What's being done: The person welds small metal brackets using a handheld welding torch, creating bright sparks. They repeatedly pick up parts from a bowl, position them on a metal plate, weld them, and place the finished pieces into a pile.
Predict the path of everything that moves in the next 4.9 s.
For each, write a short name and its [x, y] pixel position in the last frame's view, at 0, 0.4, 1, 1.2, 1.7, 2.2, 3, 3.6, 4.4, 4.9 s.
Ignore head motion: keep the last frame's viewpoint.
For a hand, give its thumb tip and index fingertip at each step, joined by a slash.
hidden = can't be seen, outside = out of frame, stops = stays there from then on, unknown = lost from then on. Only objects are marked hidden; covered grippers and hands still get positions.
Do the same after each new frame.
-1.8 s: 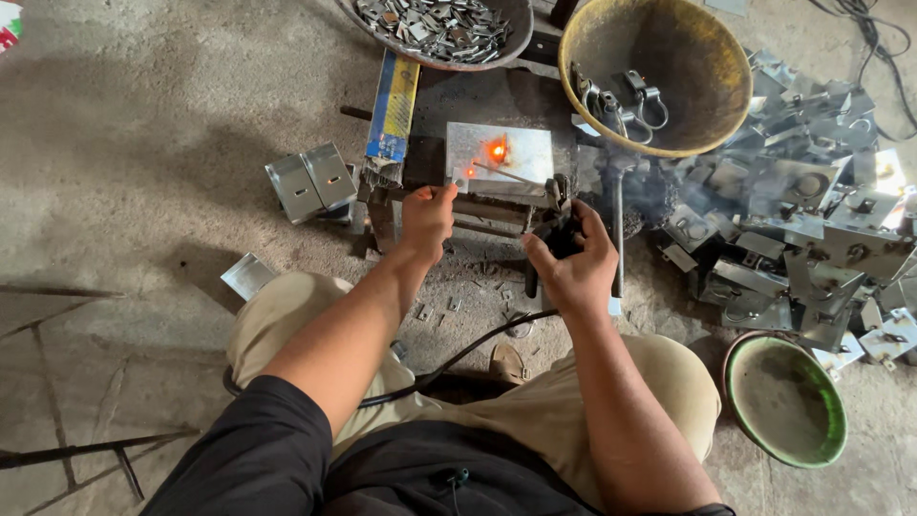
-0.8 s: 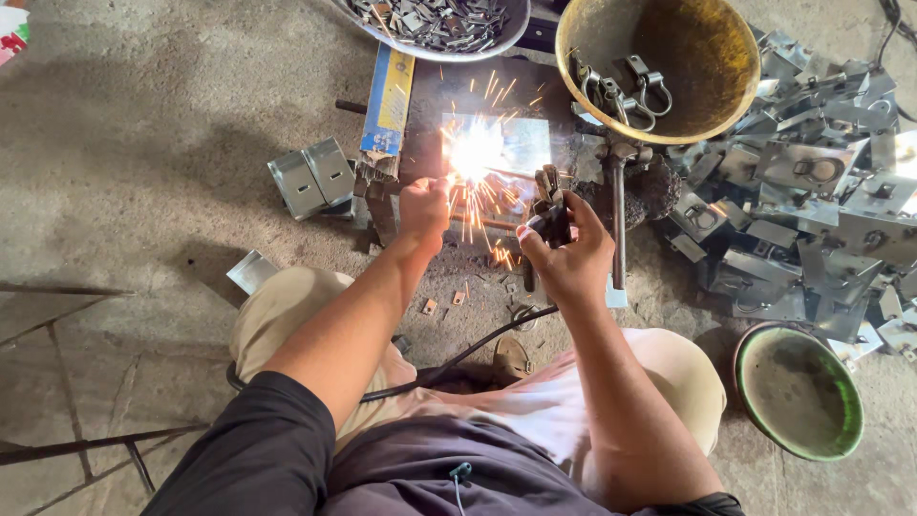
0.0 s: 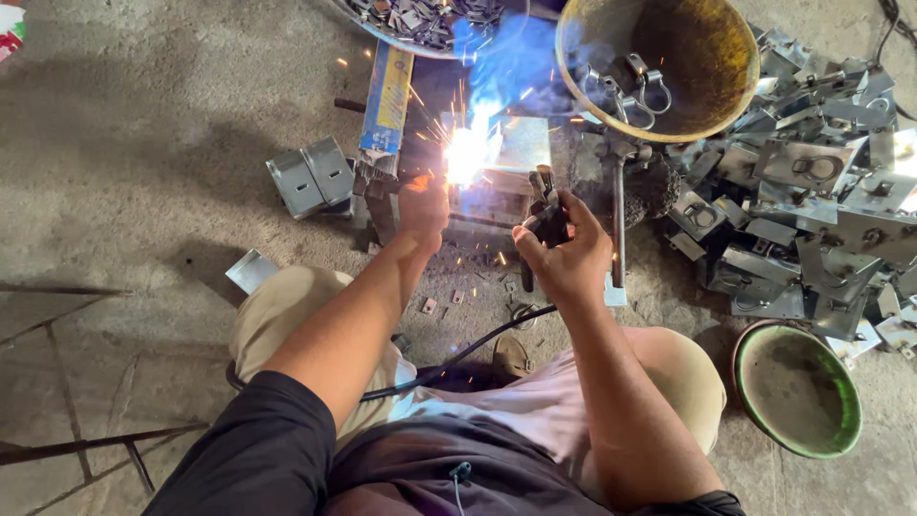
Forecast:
black welding electrode holder: [545, 218] [551, 212] [466, 241] [445, 242] [432, 229] [413, 227] [417, 225] [610, 161] [684, 199] [682, 206]
rectangular steel tray plate: [497, 149] [497, 149] [497, 149] [497, 149] [497, 149] [497, 149] [497, 149] [497, 149] [471, 145] [478, 113]
small metal tab: [458, 171] [460, 171] [462, 169] [462, 169] [462, 169] [462, 169] [462, 169] [462, 169] [430, 157] [448, 136]
left hand: [443, 174]/[444, 187] [449, 175]/[447, 190] [451, 173]/[451, 191] [456, 194]/[466, 206] [474, 204]/[487, 200] [466, 185]/[482, 175] [434, 207]/[452, 182] [500, 231]/[492, 229] [517, 185]/[535, 158] [548, 161]/[557, 86]
right hand: [521, 230]/[553, 195] [520, 218]/[559, 186] [451, 259]/[476, 211] [434, 261]/[454, 216] [423, 251]/[442, 206] [409, 248]/[424, 206] [412, 250]/[429, 204] [608, 167]/[638, 134] [734, 179]/[726, 161] [731, 189]/[724, 175]

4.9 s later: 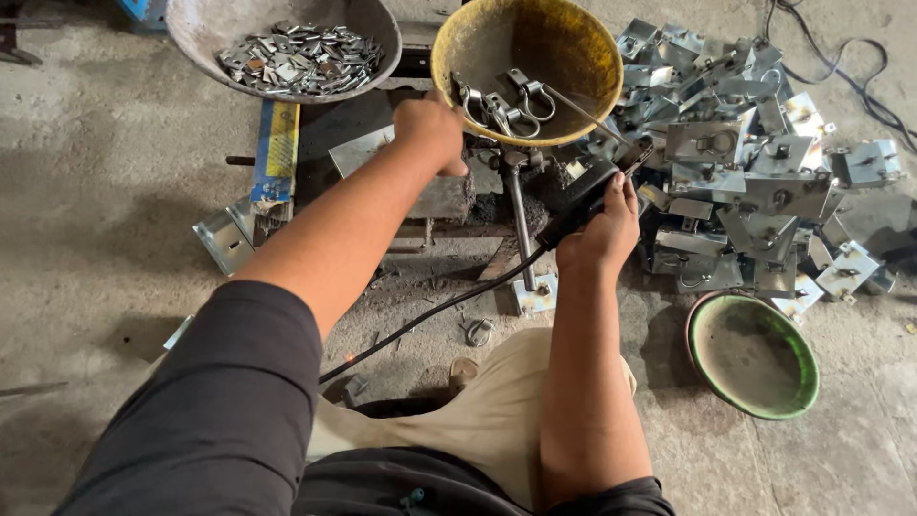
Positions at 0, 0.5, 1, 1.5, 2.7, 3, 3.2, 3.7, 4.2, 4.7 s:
black welding electrode holder: [585, 201] [573, 205] [565, 213] [517, 188] [498, 182] [496, 185] [486, 194] [437, 228] [428, 237] [429, 236]
rectangular steel tray plate: [364, 153] [360, 164] [379, 160] [390, 185] [379, 183] stops
small metal tab: [350, 179] [357, 154] [367, 122] [419, 147] [413, 146] stops
small metal tab: hidden hidden hidden hidden [335, 208] [313, 204] [326, 221] [327, 222] [333, 218] [335, 219]
left hand: [459, 181]/[453, 109] [429, 175]/[436, 125] [389, 206]/[355, 139] [357, 232]/[350, 149] [354, 209]/[349, 206] [337, 205]/[338, 216] [342, 208]/[350, 210] [354, 215]/[356, 213] [373, 217]/[370, 238] [373, 218]/[371, 235]
right hand: [623, 177]/[616, 164] [606, 180]/[601, 168] [595, 185]/[588, 172] [486, 198]/[518, 178] [472, 195]/[495, 167] [467, 199]/[509, 162] [447, 211]/[487, 169] [413, 255]/[445, 199] [406, 263]/[435, 206] [406, 261]/[433, 209]

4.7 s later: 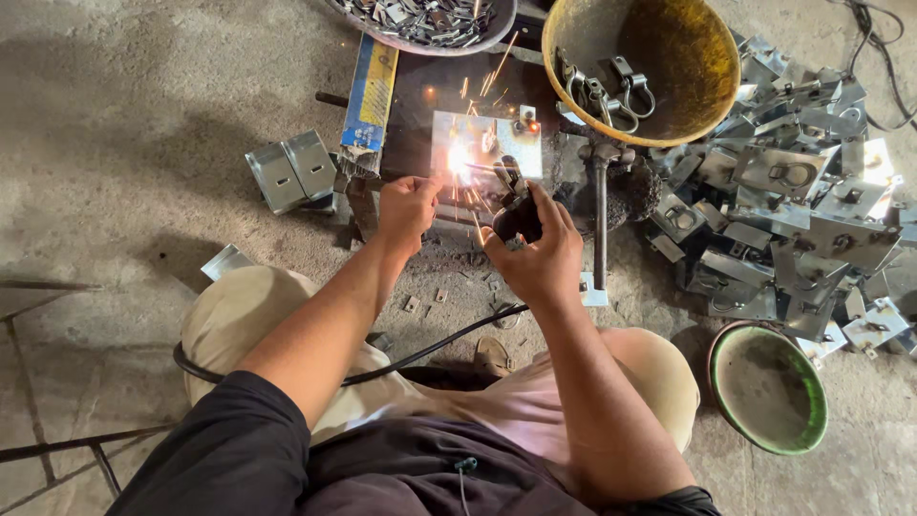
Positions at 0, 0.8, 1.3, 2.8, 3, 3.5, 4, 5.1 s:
black welding electrode holder: [517, 211] [516, 211] [514, 212] [418, 224] [409, 220] [412, 214] [411, 212] [629, 175]
left hand: [440, 179]/[434, 195] [431, 187]/[433, 190] [434, 179]/[433, 190] [479, 232]/[491, 232] [468, 211]/[482, 211] [474, 222]/[488, 222] [481, 223]/[494, 226] [428, 191]/[411, 111]
right hand: [489, 230]/[528, 184] [486, 231]/[527, 180] [484, 233]/[526, 183] [415, 244]/[427, 201] [413, 243]/[422, 200] [416, 243]/[424, 201] [412, 240]/[425, 195] [670, 147]/[679, 121]

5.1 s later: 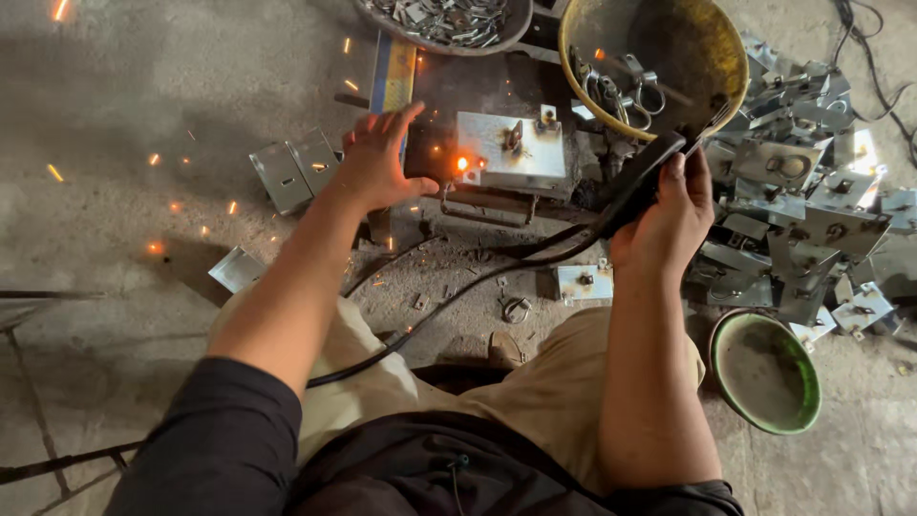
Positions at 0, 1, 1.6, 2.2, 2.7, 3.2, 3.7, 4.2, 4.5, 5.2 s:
black welding electrode holder: [640, 178] [693, 204] [734, 236] [759, 322] [740, 329] hidden hidden hidden hidden hidden
rectangular steel tray plate: [512, 148] [520, 150] [615, 136] outside hidden hidden hidden hidden hidden hidden
rectangular steel tray plate: [238, 269] [238, 269] [238, 269] [238, 269] [238, 269] [238, 269] [238, 269] [267, 273] [270, 280] [258, 145]
left hand: [436, 193]/[418, 113] [443, 198]/[439, 93] [512, 174]/[545, 54] [859, 184]/[891, 64] [511, 236]/[508, 208] [405, 208]/[400, 190] [299, 243]/[289, 242] [323, 314]/[309, 293] [325, 320]/[313, 311] [210, 155]/[208, 143]
right hand: [682, 151]/[690, 125] [733, 191]/[730, 168] [776, 233]/[770, 220] [818, 348]/[795, 325] [780, 315]/[736, 304] [697, 339]/[680, 339] [506, 143]/[514, 118] [299, 205]/[298, 192] [279, 185]/[279, 171] [354, 136]/[349, 119]

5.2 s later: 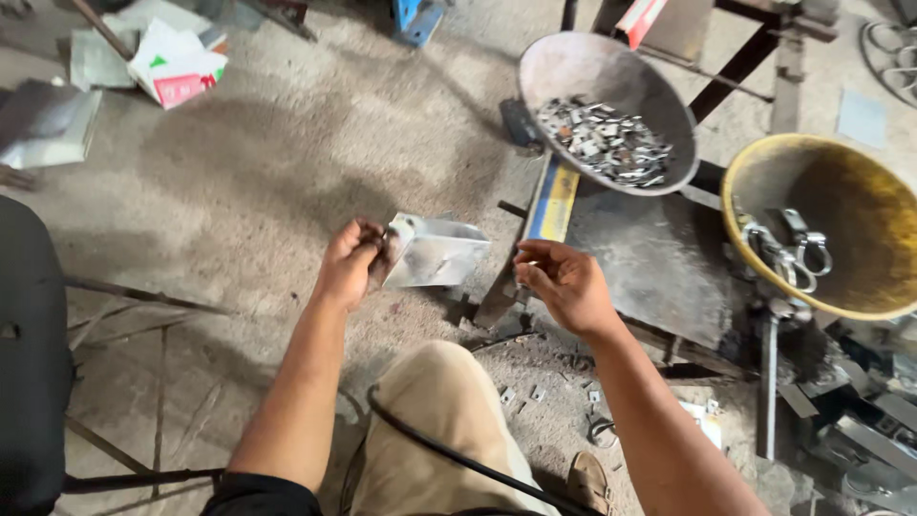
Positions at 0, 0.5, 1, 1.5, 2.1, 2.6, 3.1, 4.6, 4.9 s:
rectangular steel tray plate: [434, 252] [681, 351] [641, 302] [656, 291] [648, 338] [648, 338] [648, 338] [623, 317] [613, 309]
steel ring with clip: hidden hidden hidden [728, 249] [730, 286] [668, 287] [606, 278] [605, 290] [599, 286]
metal-handled hammer: [769, 365] [769, 365] [769, 365] [769, 365] [769, 365] [769, 365] [741, 331] [784, 348] [748, 344]
left hand: [380, 244]/[384, 235] [646, 267]/[644, 254] [591, 317]/[608, 295] [727, 298]/[729, 256] [732, 261]/[718, 263] [682, 252]/[663, 266] [621, 251]/[618, 256] [615, 270]/[619, 249] [599, 258]/[601, 245]
right hand: [526, 267]/[522, 248] [710, 341]/[707, 320] [611, 341]/[619, 323] [606, 338]/[631, 310] [707, 330]/[745, 318] [657, 342]/[661, 336] [701, 351]/[732, 339] [749, 408]/[775, 383] [744, 402]/[760, 382]

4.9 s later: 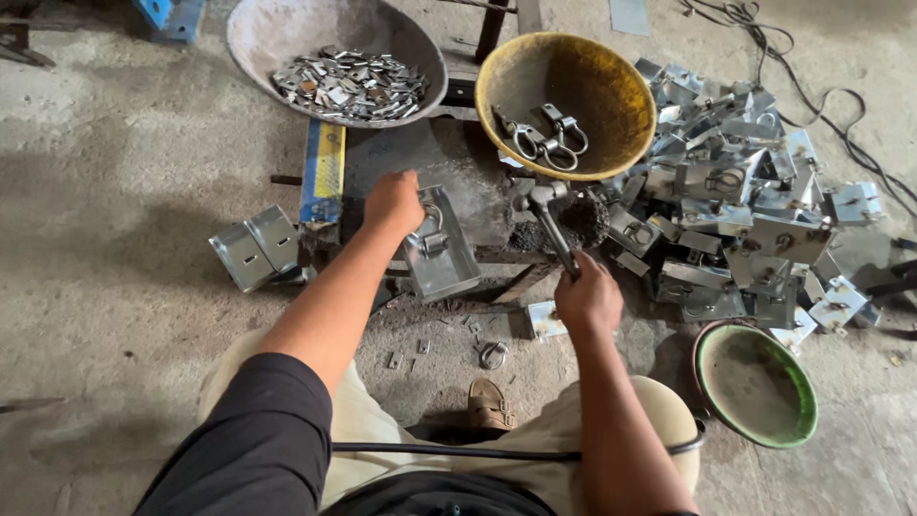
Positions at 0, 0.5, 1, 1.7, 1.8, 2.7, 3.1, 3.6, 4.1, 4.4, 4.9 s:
black welding electrode holder: hidden hidden [668, 386] [704, 267] [641, 254] [506, 241] [499, 241] stops
rectangular steel tray plate: [437, 244] [462, 209] [446, 202] [426, 195] stops
steel ring with clip: [428, 228] [455, 208] [446, 192] [425, 180] stops
left hand: [416, 202]/[413, 189] [442, 190]/[437, 192] [446, 203]/[444, 173] [426, 179]/[423, 168] [425, 178]/[422, 168] [412, 176]/[417, 168] [420, 173]/[419, 169] stops
right hand: [568, 276]/[577, 253] [554, 254]/[569, 237] [667, 366]/[663, 385] [745, 265]/[707, 247] [694, 239]/[642, 239] [483, 247]/[508, 222] [476, 253]/[502, 228] stops

